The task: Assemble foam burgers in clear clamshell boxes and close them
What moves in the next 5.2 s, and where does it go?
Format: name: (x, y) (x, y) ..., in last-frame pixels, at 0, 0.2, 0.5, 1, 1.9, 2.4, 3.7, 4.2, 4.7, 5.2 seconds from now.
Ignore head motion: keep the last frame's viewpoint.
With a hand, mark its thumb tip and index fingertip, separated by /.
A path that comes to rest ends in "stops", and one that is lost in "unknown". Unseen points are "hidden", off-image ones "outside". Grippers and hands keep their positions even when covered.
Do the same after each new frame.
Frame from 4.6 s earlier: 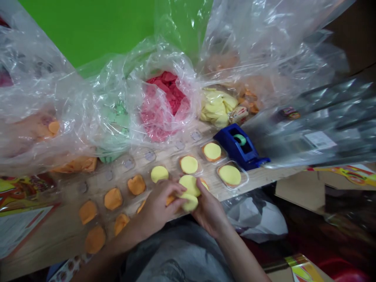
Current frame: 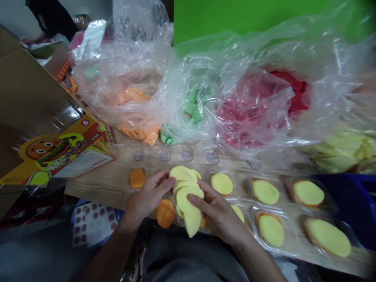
stack of yellow foam slices: (189, 201) (191, 198) (187, 201) (171, 205) (178, 194) (169, 191) (214, 194) (238, 192) (246, 222) (202, 241)
yellow foam slice: (181, 174) (150, 168) (138, 179) (136, 174) stops
yellow foam slice: hidden hidden hidden hidden hidden (164, 209) (166, 215) (173, 212) stops
yellow foam slice: hidden hidden hidden hidden hidden hidden hidden (186, 191) (191, 212) (191, 212)
left hand: (173, 176)/(179, 177) (147, 168)/(148, 167) (135, 176)/(136, 173) (132, 173)/(134, 172) (130, 209)/(136, 208) (152, 211)/(146, 188) (167, 230)/(169, 224) (188, 204)/(193, 200) (182, 229)/(188, 230) (180, 239)/(186, 232)
right hand: (189, 195)/(183, 180) (190, 189)/(185, 178) (188, 192)/(183, 181) (171, 200)/(168, 184) (174, 191)/(176, 177) (169, 199)/(170, 181) (220, 194)/(218, 181) (246, 197)/(243, 191) (250, 217)/(241, 216) (199, 243)/(189, 228)

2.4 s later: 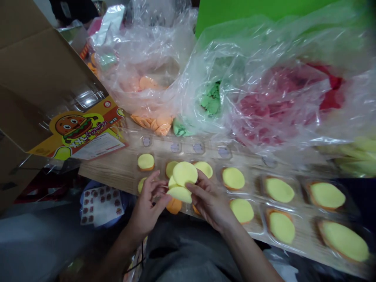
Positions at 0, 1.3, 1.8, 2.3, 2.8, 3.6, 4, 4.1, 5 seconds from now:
stack of yellow foam slices: (183, 178) (228, 185) (256, 184) (262, 214) (212, 228) hidden hidden hidden hidden
yellow foam slice: (179, 193) (171, 200) stops
yellow foam slice: hidden hidden (195, 185) (200, 207) stops
clear plastic bag of pink foam slices: (285, 102) (285, 102) (285, 102) (285, 102) (285, 102) (285, 102) (297, 100) (291, 105) (312, 95)
left hand: (164, 195)/(159, 174) (177, 215)/(179, 210) (201, 193)/(206, 189) (193, 215)/(198, 217) (190, 225)/(195, 219) (338, 161)/(337, 159) (279, 100)/(270, 100) (257, 103)/(250, 103) (300, 97)/(287, 97)
right hand: (186, 184)/(184, 168) (236, 185)/(233, 173) (265, 189)/(261, 184) (267, 209)/(256, 209) (209, 230)/(199, 215) unknown

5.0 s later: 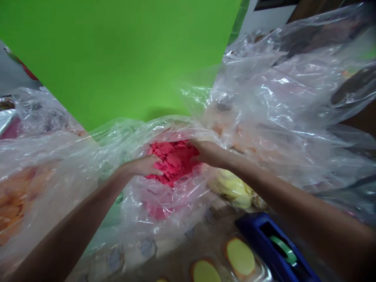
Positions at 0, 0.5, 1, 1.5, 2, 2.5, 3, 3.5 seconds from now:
stack of pink foam slices: (175, 159) (191, 204) (205, 273) (198, 279) (269, 264) outside outside outside
pink scalloped foam slice: hidden hidden hidden hidden hidden hidden outside (231, 250)
left hand: (166, 173)/(164, 169) (177, 194)/(178, 166) (177, 261)/(186, 238) outside outside outside/(252, 280) (224, 257)/(229, 256) (198, 257)/(196, 248)
right hand: (192, 158)/(187, 149) (203, 223)/(189, 167) outside/(206, 230) (210, 256)/(200, 240) (290, 257)/(281, 245) outside/(282, 276) outside outside/(232, 267)

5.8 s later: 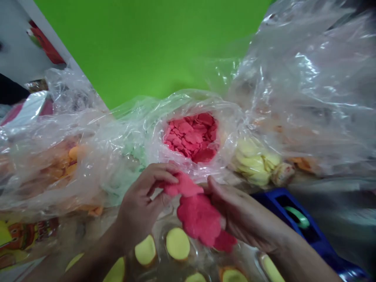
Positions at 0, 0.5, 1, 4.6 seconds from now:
small bunch of pink foam slices: (197, 211) (184, 241) (205, 262) hidden
left hand: (171, 187)/(174, 184) (178, 232)/(182, 225) (187, 245)/(193, 234) (186, 118)/(188, 120)
right hand: (203, 179)/(188, 198) (185, 231)/(181, 233) (213, 260)/(202, 231) (186, 131)/(185, 123)

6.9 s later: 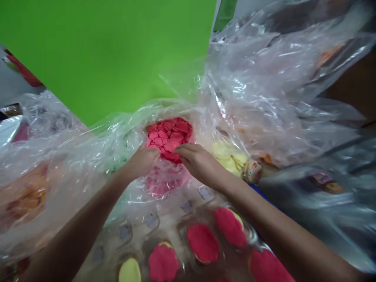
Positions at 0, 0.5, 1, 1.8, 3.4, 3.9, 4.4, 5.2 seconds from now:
pink scalloped foam slice: hidden hidden hidden (190, 144) (177, 154) (200, 168) (217, 188) (180, 243)
stack of pink foam slices: hidden hidden hidden hidden hidden hidden (155, 152) (114, 204)
left hand: (157, 157)/(161, 161) (153, 154)/(157, 151) (164, 164)/(165, 152) (171, 161)/(175, 149) (166, 151)/(173, 150) (159, 167)/(164, 167) (156, 150)/(155, 146) (107, 208)/(114, 186)
right hand: (187, 160)/(180, 164) (166, 160)/(158, 149) unknown

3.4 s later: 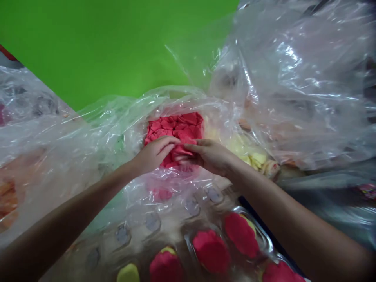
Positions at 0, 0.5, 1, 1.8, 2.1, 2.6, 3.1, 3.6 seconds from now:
pink scalloped foam slice: (187, 152) (230, 181) (246, 205) (193, 273) outside outside outside outside
stack of pink foam slices: hidden hidden (157, 147) (104, 228) outside outside outside outside
left hand: (172, 147)/(180, 146) (162, 164)/(166, 163) (159, 144)/(157, 139) (93, 238)/(104, 200) outside/(50, 272) outside outside outside
right hand: (183, 145)/(179, 147) (238, 177)/(231, 175) (247, 201)/(239, 204) (191, 263)/(190, 251) outside outside outside outside

